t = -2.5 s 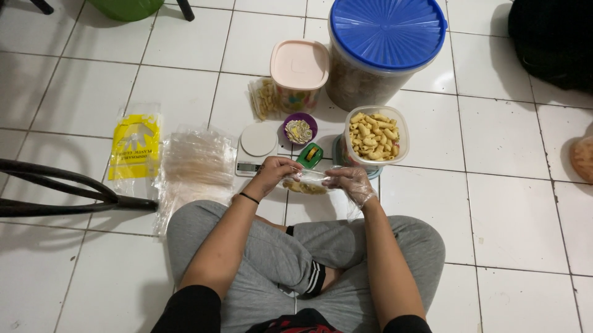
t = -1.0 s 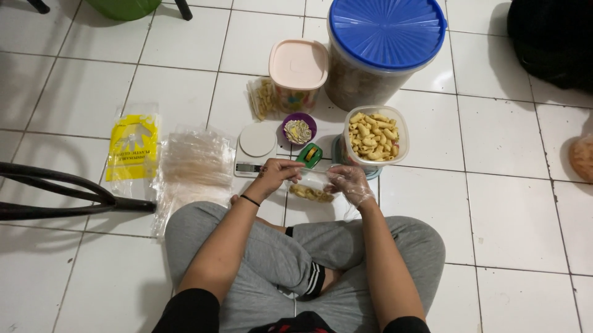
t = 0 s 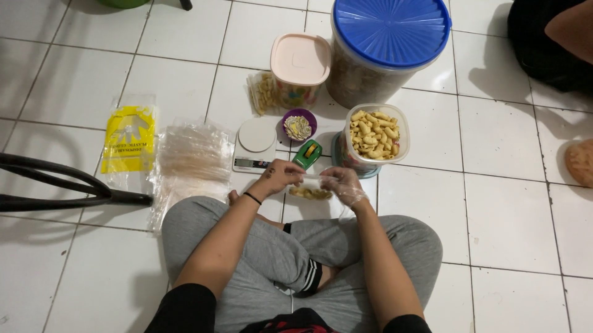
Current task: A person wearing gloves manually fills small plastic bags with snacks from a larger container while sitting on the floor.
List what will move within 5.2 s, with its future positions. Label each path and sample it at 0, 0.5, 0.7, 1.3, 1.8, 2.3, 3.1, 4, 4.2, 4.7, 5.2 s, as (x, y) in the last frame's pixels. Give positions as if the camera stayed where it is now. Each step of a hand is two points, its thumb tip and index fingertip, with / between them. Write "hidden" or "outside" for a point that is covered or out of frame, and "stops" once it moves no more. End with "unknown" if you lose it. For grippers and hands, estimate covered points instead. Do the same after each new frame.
left hand: (300, 179)/(305, 171) (304, 176)/(305, 171) (304, 173)/(307, 169) (300, 172)/(306, 165) (301, 179)/(308, 175) (296, 176)/(305, 170) (292, 166)/(291, 164) (302, 166)/(305, 171) (303, 168)/(305, 171) (302, 161)/(303, 169) (300, 162)/(300, 168)
right hand: (323, 181)/(321, 174) (324, 181)/(319, 173) (330, 177)/(327, 170) (328, 177)/(326, 172) (325, 183)/(322, 181) (330, 184)/(321, 174) (327, 181)/(327, 182) (327, 190)/(318, 158) (326, 190)/(317, 157) (323, 193)/(317, 161) (326, 190)/(313, 157)

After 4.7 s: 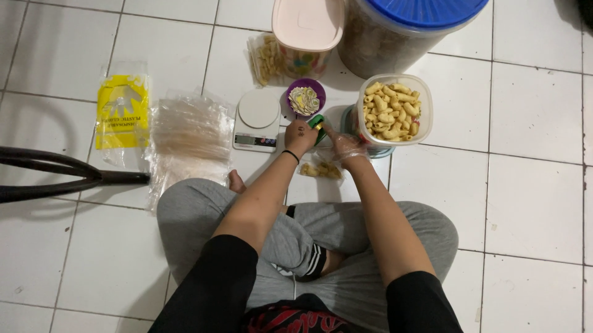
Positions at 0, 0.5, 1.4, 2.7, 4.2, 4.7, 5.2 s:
small clear bag of snacks: (322, 167) (321, 165) (321, 168) (322, 166) (327, 151) stops
left hand: (311, 128)/(311, 137) (308, 129)/(308, 135) (313, 133)/(309, 140) (307, 145)/(308, 146) (305, 123)/(311, 113) (320, 150)/(309, 113) (319, 146)/(302, 114)
right hand: (333, 165)/(328, 130) (336, 162)/(323, 124) (337, 166)/(321, 128) (334, 154)/(322, 127) (341, 150)/(339, 145) (338, 146)/(335, 142) (333, 151)/(331, 144)

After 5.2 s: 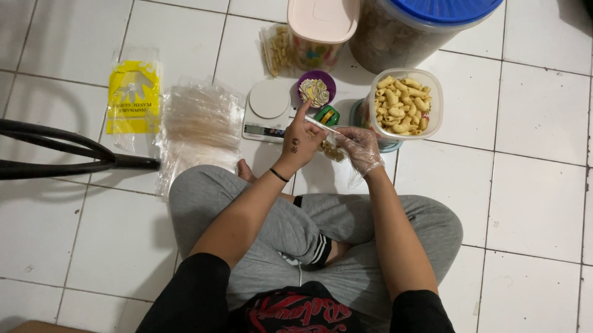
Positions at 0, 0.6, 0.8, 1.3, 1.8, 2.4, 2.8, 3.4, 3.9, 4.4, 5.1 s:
left hand: (324, 134)/(308, 101) (324, 124)/(310, 115) (329, 133)/(326, 134) (325, 135)/(320, 122) (326, 142)/(329, 139) (325, 146)/(326, 146) (323, 141)/(327, 142) (315, 123)/(322, 118) (311, 127)/(320, 121) (313, 129)/(318, 123) (306, 131)/(309, 125)
right hand: (337, 138)/(335, 132) (347, 140)/(343, 135) (347, 140)/(344, 136) (343, 143)/(339, 140) (341, 144)/(337, 142) (334, 149)/(334, 146) (337, 147)/(337, 142) (357, 132)/(356, 128) (355, 142)/(355, 133) (356, 140)/(355, 132) (346, 141)/(348, 134)

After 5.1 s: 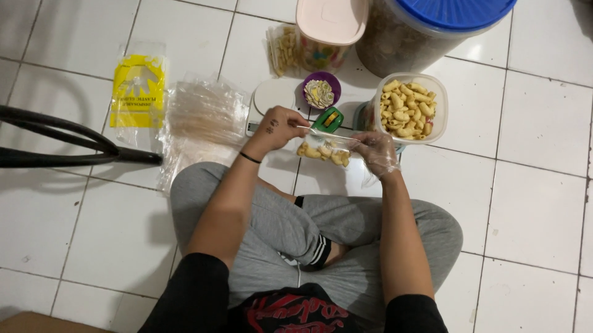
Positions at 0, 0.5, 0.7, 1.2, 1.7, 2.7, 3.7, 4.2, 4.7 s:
small clear bag of snacks: (325, 148) (297, 114) (277, 88) (281, 31) (299, 49) hidden hidden hidden hidden
left hand: (307, 134)/(310, 128) (260, 87)/(260, 85) (253, 77)/(252, 75) (257, 64)/(255, 62) (261, 67)/(259, 66) (195, 102)/(190, 103) (190, 133)/(176, 119) (182, 127)/(185, 125) (182, 125)/(188, 122)
right hand: (347, 145)/(349, 138) (317, 114)/(321, 113) (298, 89)/(301, 89) (285, 32)/(284, 36) (294, 70)/(299, 67) (221, 142)/(210, 112) (226, 139)/(222, 129) (213, 130)/(213, 119) (212, 125)/(214, 125)

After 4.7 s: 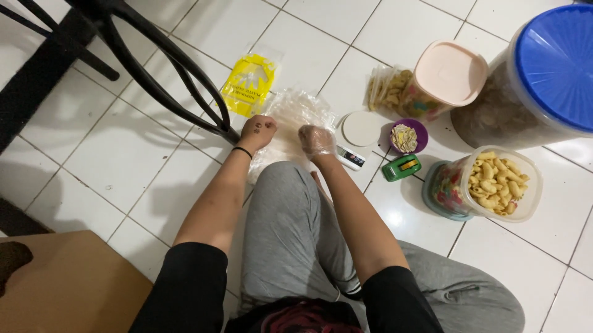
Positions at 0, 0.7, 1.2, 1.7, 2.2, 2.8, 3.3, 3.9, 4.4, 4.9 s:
empty clear plastic bag: (287, 134) (293, 131) (363, 121) (408, 172) (419, 176) (399, 217) (400, 222) (407, 218) (418, 205) (442, 184)
left hand: (273, 127)/(277, 127) (283, 127)/(283, 125) (316, 114)/(318, 116) (395, 148)/(393, 154) (407, 166)/(400, 145) (413, 192)/(399, 201) (421, 204)/(402, 212) (410, 206)/(401, 207) (418, 190)/(411, 194) (437, 194)/(425, 203)
right hand: (300, 137)/(301, 138) (303, 128)/(302, 125) (402, 105)/(403, 107) (430, 183)/(429, 182) (440, 200)/(442, 203) (402, 207)/(411, 207) (399, 211)/(397, 207) (420, 213)/(419, 204) (418, 209)/(415, 208) (427, 201)/(453, 184)

